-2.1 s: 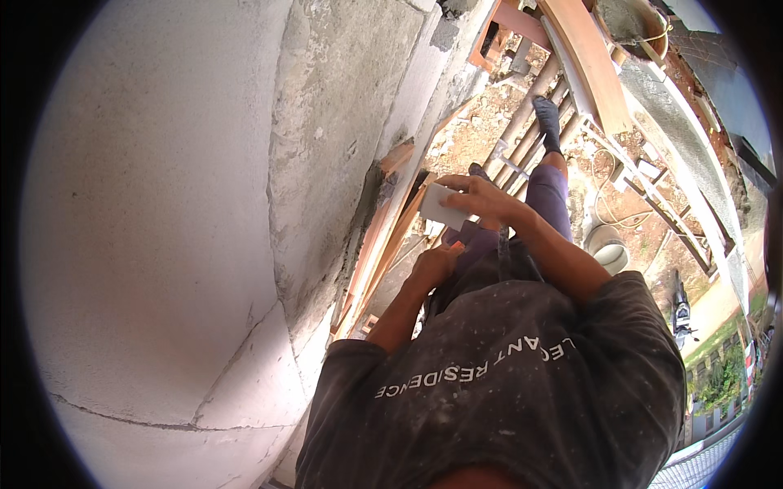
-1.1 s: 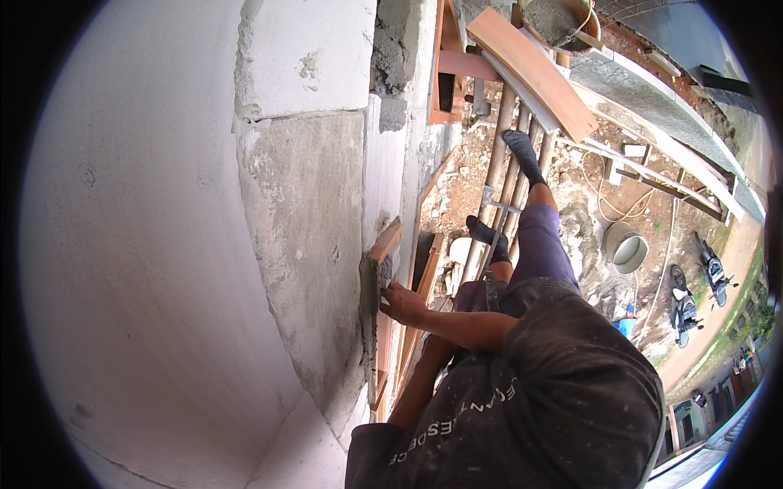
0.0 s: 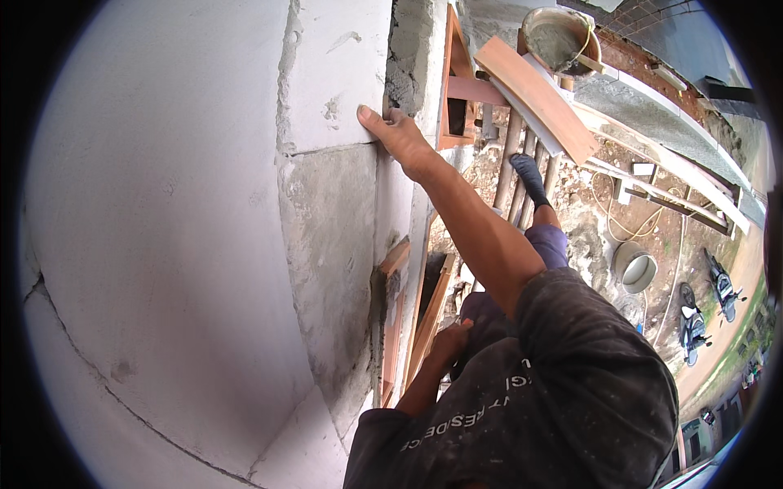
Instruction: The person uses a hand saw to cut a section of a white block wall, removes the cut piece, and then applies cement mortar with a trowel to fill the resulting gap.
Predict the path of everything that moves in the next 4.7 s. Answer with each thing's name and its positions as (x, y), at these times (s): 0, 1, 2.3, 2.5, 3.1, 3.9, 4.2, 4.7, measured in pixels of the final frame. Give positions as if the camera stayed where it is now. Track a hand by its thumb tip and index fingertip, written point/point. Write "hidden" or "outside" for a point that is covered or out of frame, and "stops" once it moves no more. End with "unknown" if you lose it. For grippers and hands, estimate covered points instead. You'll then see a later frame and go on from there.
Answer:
hand saw with orange handle: hidden (502, 307) (477, 274) (482, 257) (498, 178) (488, 168) (472, 187) (443, 162)
left hand: (469, 327)/(470, 326) (466, 328)/(469, 326) (456, 333)/(455, 330) (457, 313)/(461, 303) (491, 246)/(491, 229) (515, 189)/(498, 181) (486, 188)/(480, 187) (471, 239)/(447, 231)
right hand: (359, 112)/(380, 119) (460, 258)/(459, 250) (466, 289)/(467, 286) (512, 248)/(519, 244) (515, 244)/(539, 224) (561, 277)/(562, 231) (550, 254)/(533, 214) (501, 200)/(482, 171)

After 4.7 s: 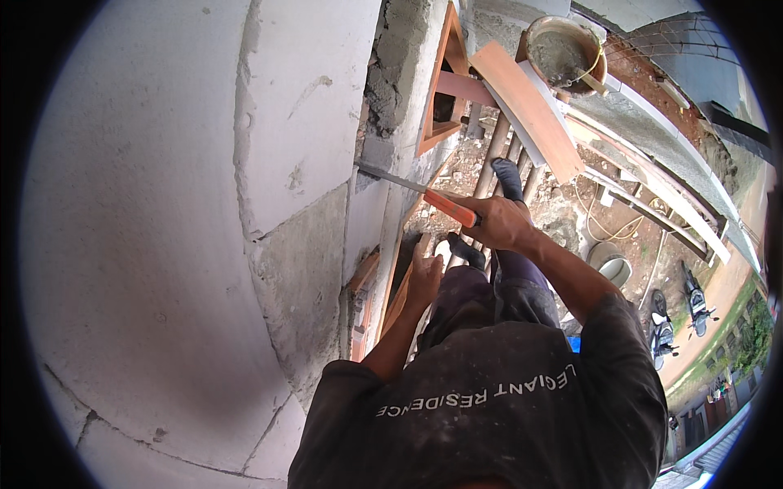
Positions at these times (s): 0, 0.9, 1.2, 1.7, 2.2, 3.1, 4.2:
hand saw with orange handle: (416, 188) (437, 199) (420, 194) (421, 165) (448, 162) (562, 256) hidden
left hand: (439, 255)/(417, 242) (436, 273)/(418, 261) (435, 275)/(419, 262) (432, 273)/(418, 261) (415, 161)/(385, 149) (453, 266)/(444, 252) (387, 333)/(382, 312)
right hand: (470, 232)/(454, 200) (493, 244)/(480, 211) (467, 234)/(456, 205) (470, 175)/(459, 159) (507, 204)/(500, 181) (570, 277)/(576, 261) (497, 277)/(503, 256)

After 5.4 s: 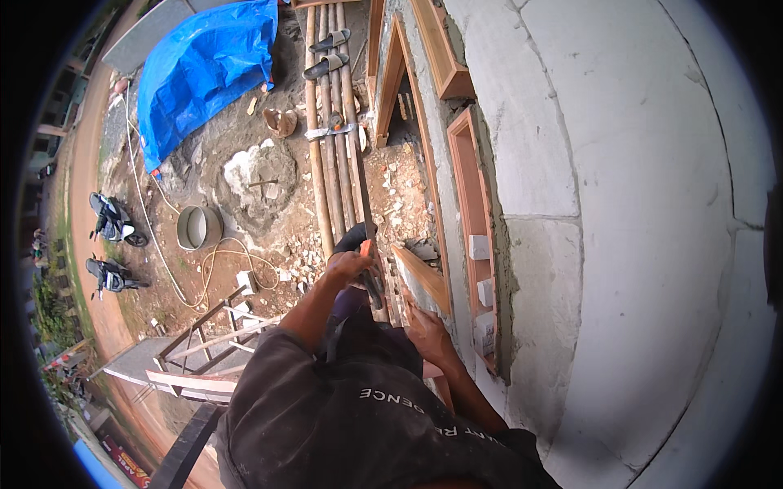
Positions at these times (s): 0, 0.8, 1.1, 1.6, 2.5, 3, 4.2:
hand saw with orange handle: (366, 214) (346, 159) (345, 166) (356, 167) (356, 167) hidden hidden
left hand: (371, 262)/(374, 268) (340, 206)/(338, 210) (331, 213)/(327, 218) (331, 256)/(321, 257) (592, 323)/(635, 278) (586, 281)/(633, 226) (463, 406)/(478, 403)
right hand: (409, 329)/(416, 308) (404, 339)/(410, 337) (405, 340)/(410, 338) (398, 342)/(403, 339) (514, 384)/(517, 376) (553, 410)/(545, 385) (422, 437)/(416, 422)

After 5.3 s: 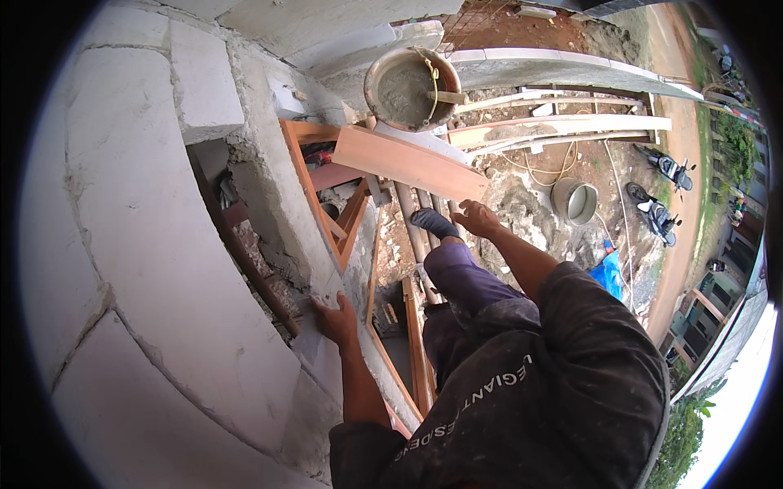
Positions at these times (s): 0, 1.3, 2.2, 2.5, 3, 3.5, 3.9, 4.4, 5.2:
metal hatchet with dark handle: hidden hidden (422, 267) (422, 267) (422, 267) (420, 264) (363, 208) (322, 182) (335, 193)
left hand: (339, 295)/(311, 298) (338, 298)/(309, 302) (337, 300)/(309, 303) (373, 291)/(356, 287) (439, 289)/(438, 293) (432, 271)/(428, 274) (365, 203)/(365, 207) (306, 181)/(309, 187) (360, 217)/(354, 214)
right hand: (453, 216)/(463, 206) (429, 183)/(437, 153) (433, 188)/(436, 159) (432, 183)/(436, 157) (431, 188)/(438, 159) (435, 185)/(441, 157) (436, 185)/(442, 158) (437, 190)/(443, 162) (434, 180)/(440, 157)

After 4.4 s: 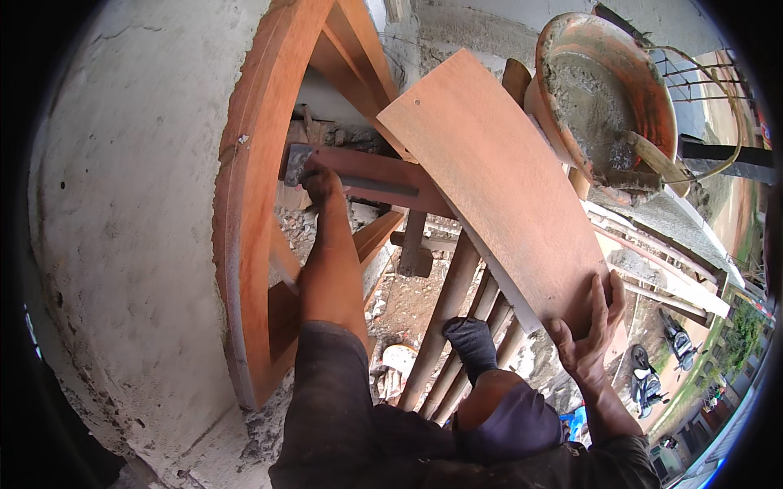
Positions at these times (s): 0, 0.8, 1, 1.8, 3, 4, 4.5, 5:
metal hatchet with dark handle: (339, 178) (359, 184) stops
left hand: (317, 163)/(317, 177) (368, 295)/(358, 278) (337, 329)/(330, 310) outside (169, 472)/(78, 423) unknown
right hand: (550, 323)/(598, 277) (558, 302)/(602, 265) (560, 296)/(603, 261) (565, 285)/(603, 249) (548, 276)/(589, 233) (548, 286)/(591, 242) (554, 319)/(589, 266) (560, 286)/(583, 243)

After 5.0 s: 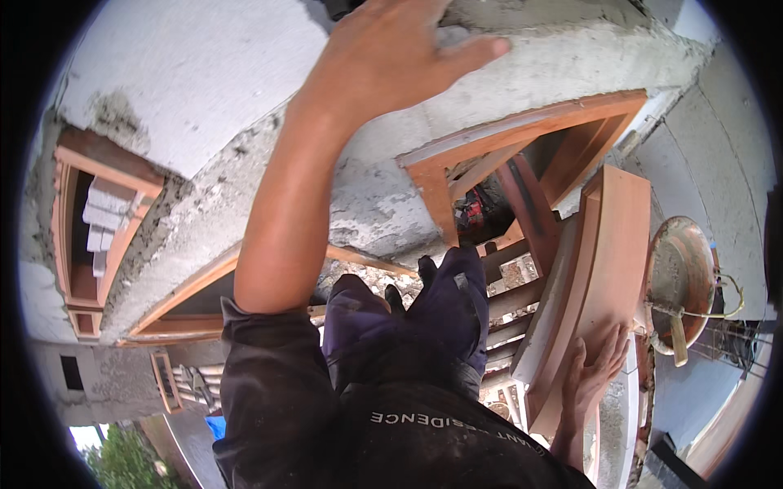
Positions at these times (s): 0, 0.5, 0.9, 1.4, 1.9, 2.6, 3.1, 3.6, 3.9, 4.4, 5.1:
black and orange tape measure: hidden (228, 387) (228, 387) (228, 387) (228, 387) (230, 391) hidden hidden hidden (325, 378) (314, 370)
left hand: (494, 42)/outside (352, 307)/(344, 292) (302, 374)/(301, 374) (274, 372)/(274, 372) (251, 395)/(247, 404) (227, 395)/(228, 396) (291, 368)/(296, 372) (303, 360)/(302, 362) (304, 370)/(297, 372) (302, 366)/(290, 369) (326, 374)/(300, 366)
right hand: (584, 344)/(618, 326) (597, 255)/(630, 225) (214, 305)/(213, 258) (117, 330)/(105, 315) (359, 308)/(367, 298) (439, 278)/(452, 269) (445, 272)/(456, 270) (445, 276)/(454, 274) (465, 264)/(476, 258) (480, 154)/(502, 127) outside

